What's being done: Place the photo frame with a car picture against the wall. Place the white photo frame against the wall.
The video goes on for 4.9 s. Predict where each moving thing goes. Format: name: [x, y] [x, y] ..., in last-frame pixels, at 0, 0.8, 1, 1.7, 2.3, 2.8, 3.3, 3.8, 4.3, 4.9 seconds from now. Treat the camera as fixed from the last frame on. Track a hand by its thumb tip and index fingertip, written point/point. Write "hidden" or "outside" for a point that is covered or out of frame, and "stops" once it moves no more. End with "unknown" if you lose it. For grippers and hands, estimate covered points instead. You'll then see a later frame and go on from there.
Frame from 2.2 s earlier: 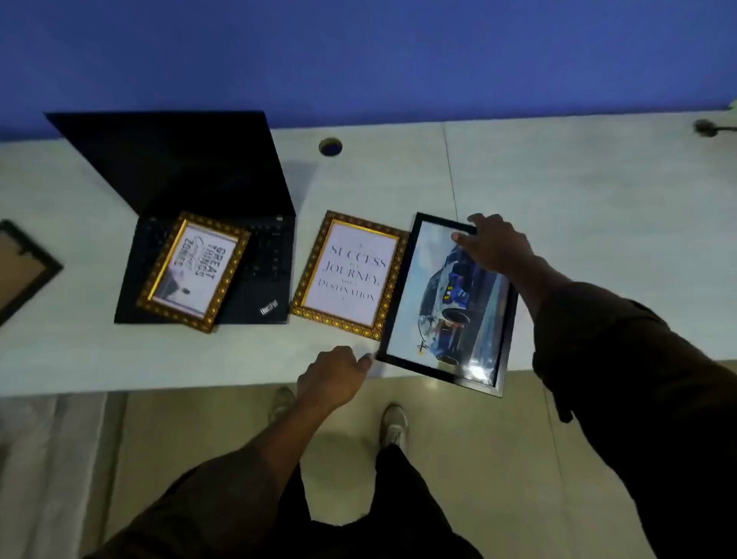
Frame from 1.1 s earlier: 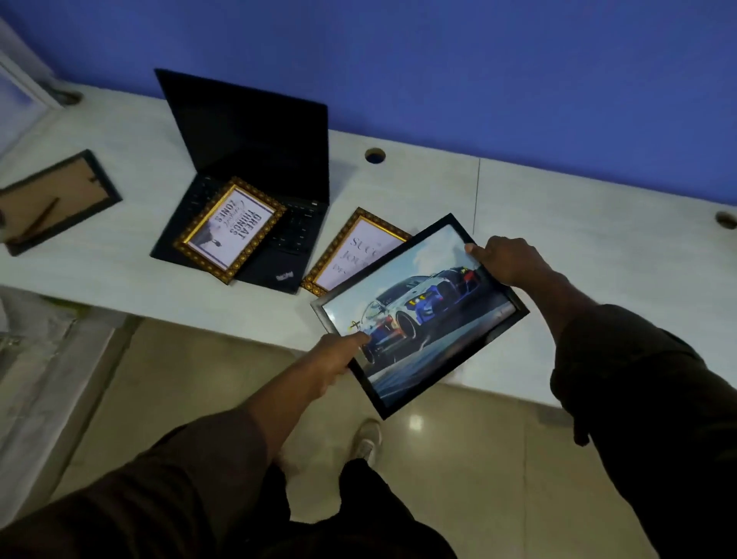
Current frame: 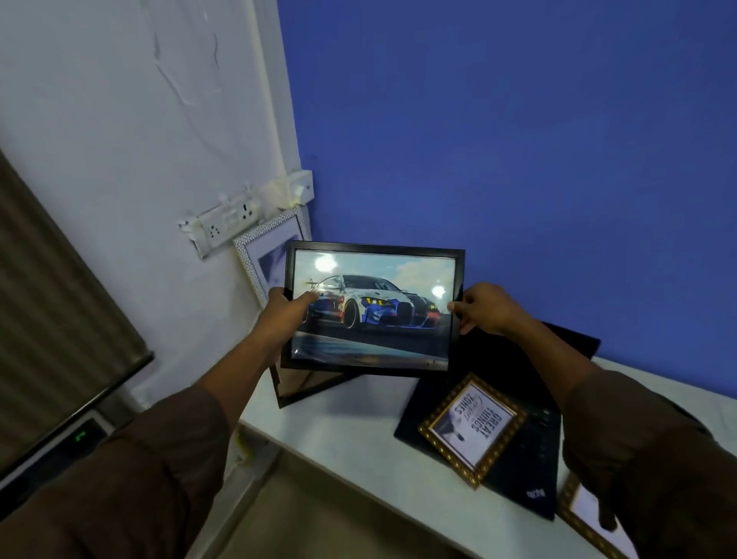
black frame with car picture: [373, 309] [383, 256] [387, 254] [403, 290] [405, 291] [401, 280] [390, 273] stops
white patterned "Small Steps" frame: [269, 254] [269, 254] [269, 254] [269, 254] [269, 254] [269, 254] [269, 254] [278, 262] [279, 269] [298, 268]
left hand: [318, 289]/[301, 288] [344, 230]/[331, 231] [351, 221]/[333, 225] [362, 262]/[354, 260] [365, 259]/[353, 253] [354, 269]/[336, 266] [280, 295]/[267, 296] [260, 293]/[251, 292] [259, 298]/[259, 306] [250, 267]/[252, 267]
right hand: [450, 306]/[465, 322] [440, 241]/[450, 251] [438, 240]/[447, 249] [423, 271]/[436, 280] [419, 270]/[435, 278] [424, 260]/[452, 258] [353, 267]/[367, 259] [315, 255]/[320, 250] [309, 248]/[308, 246] [342, 280]/[341, 282]

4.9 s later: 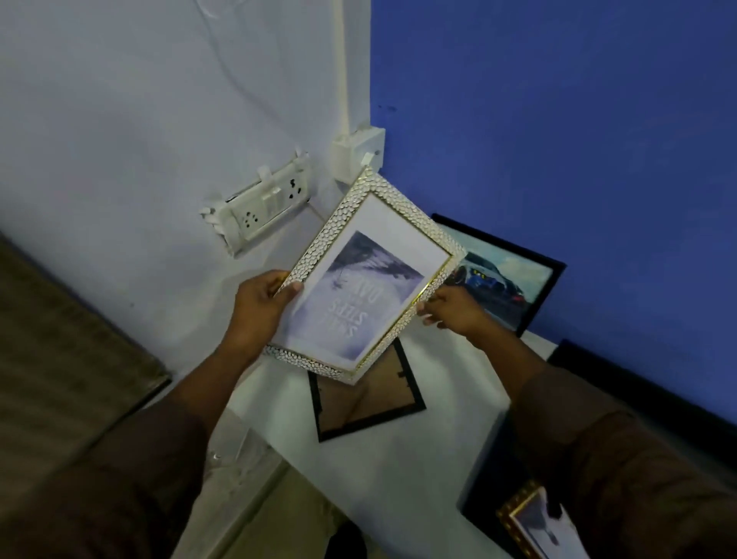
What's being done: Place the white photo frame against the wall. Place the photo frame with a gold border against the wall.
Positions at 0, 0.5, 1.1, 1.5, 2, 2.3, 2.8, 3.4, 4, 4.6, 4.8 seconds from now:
white patterned "Small Steps" frame: [359, 280] [423, 372] [616, 500] outside outside outside outside outside outside stops
left hand: [298, 286]/[300, 284] [426, 338]/[420, 330] [634, 505]/[655, 435] [703, 547]/[665, 529] outside outside outside outside outside outside outside
right hand: [421, 308]/[419, 309] [521, 330]/[527, 313] outside outside outside outside outside outside outside outside outside

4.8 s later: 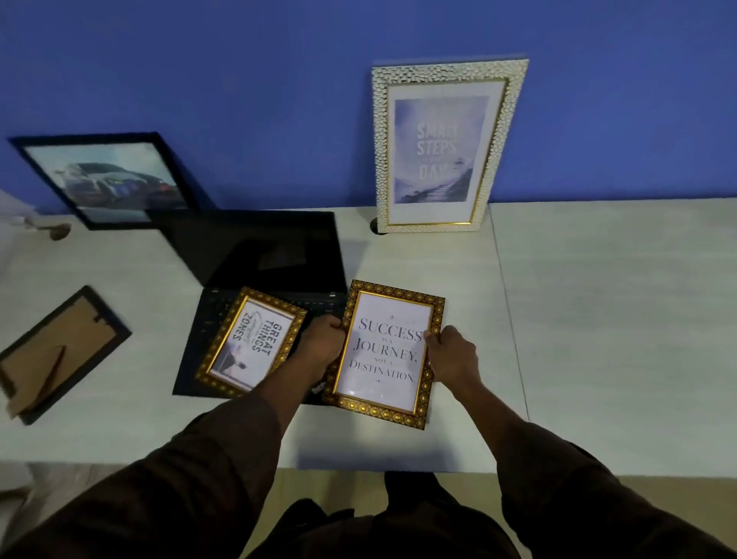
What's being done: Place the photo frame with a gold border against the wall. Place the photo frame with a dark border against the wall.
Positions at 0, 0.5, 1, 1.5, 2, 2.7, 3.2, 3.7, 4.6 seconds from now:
gold "Success is a Journey" frame: [386, 353] [185, 395] outside outside outside outside outside outside outside
dark "Stay Focused" frame: [58, 354] [58, 354] [58, 354] [58, 354] [58, 354] [58, 354] [58, 354] [73, 353] outside
left hand: [343, 336]/[352, 333] [83, 428]/[99, 416] outside outside outside outside outside outside outside
right hand: [428, 330]/[436, 344] [193, 361]/[216, 367] outside outside outside outside outside [60, 316]/[86, 292] outside

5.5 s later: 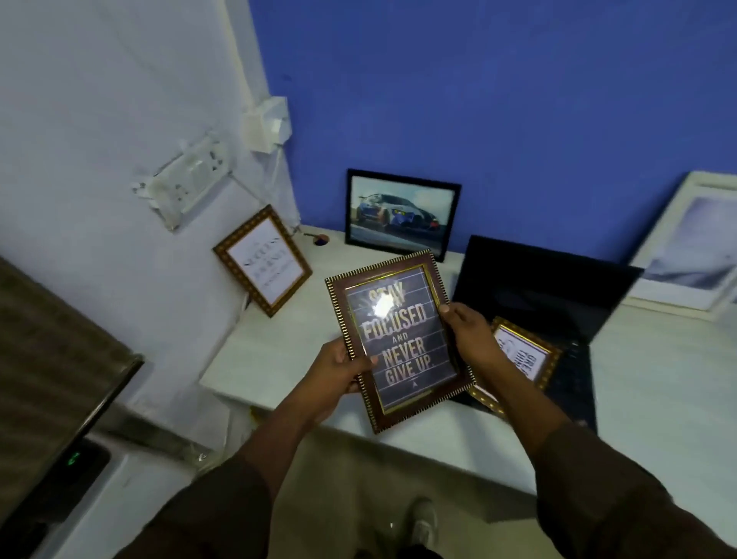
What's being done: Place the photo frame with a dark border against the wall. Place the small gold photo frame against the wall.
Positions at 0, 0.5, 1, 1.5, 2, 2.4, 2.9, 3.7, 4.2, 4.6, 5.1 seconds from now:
dark "Stay Focused" frame: [398, 340] [575, 372] [735, 386] outside [730, 369] stops
small gold "Great Things" frame: [518, 363] [518, 363] [518, 363] [518, 363] [518, 363] [518, 363] [518, 363] [512, 371] [502, 377] [484, 364] [407, 302]
left hand: [377, 355]/[379, 340] [552, 383]/[553, 373] [696, 323]/[721, 360] [717, 323]/outside [713, 324]/[735, 347] [691, 325]/[694, 347] [638, 344]/[631, 365] [501, 349]/[512, 366] [509, 356]/[505, 370] [480, 333]/[445, 325] [374, 291]/[381, 301]
right hand: [445, 305]/[435, 319] [665, 358]/[640, 365] outside outside outside outside [732, 404]/[731, 414] [565, 379]/[564, 386] [539, 387]/[538, 384] [535, 339]/[524, 339] [459, 262]/[449, 270]

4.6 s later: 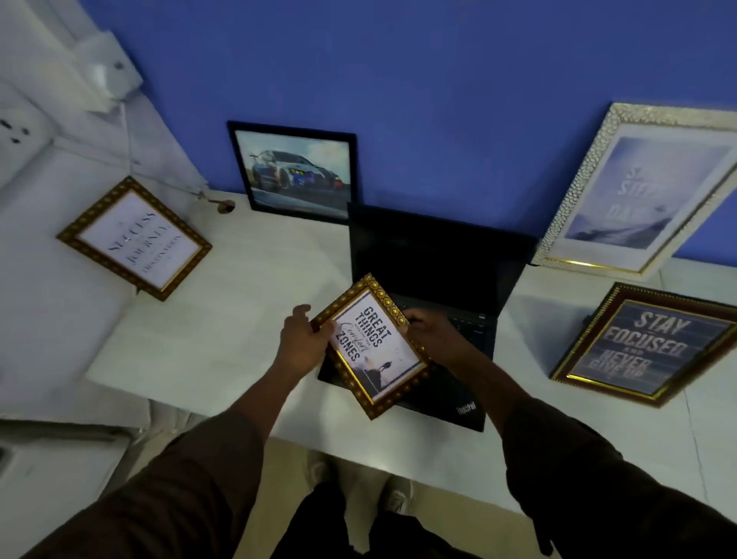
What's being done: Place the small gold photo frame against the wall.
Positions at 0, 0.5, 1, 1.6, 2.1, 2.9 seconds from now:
small gold "Great Things" frame: [371, 345] [279, 286] [227, 276] [242, 273] [254, 276] [262, 287]
left hand: [340, 321]/[312, 310] [200, 287]/[214, 296] [115, 260]/[176, 266] [149, 250]/[186, 261] [158, 253]/[193, 256] [169, 275]/[200, 281]
right hand: [403, 324]/[395, 324] [297, 246]/[295, 253] [227, 223]/[219, 236] [225, 212]/[222, 233] [248, 215]/[245, 241] [264, 229]/[264, 244]

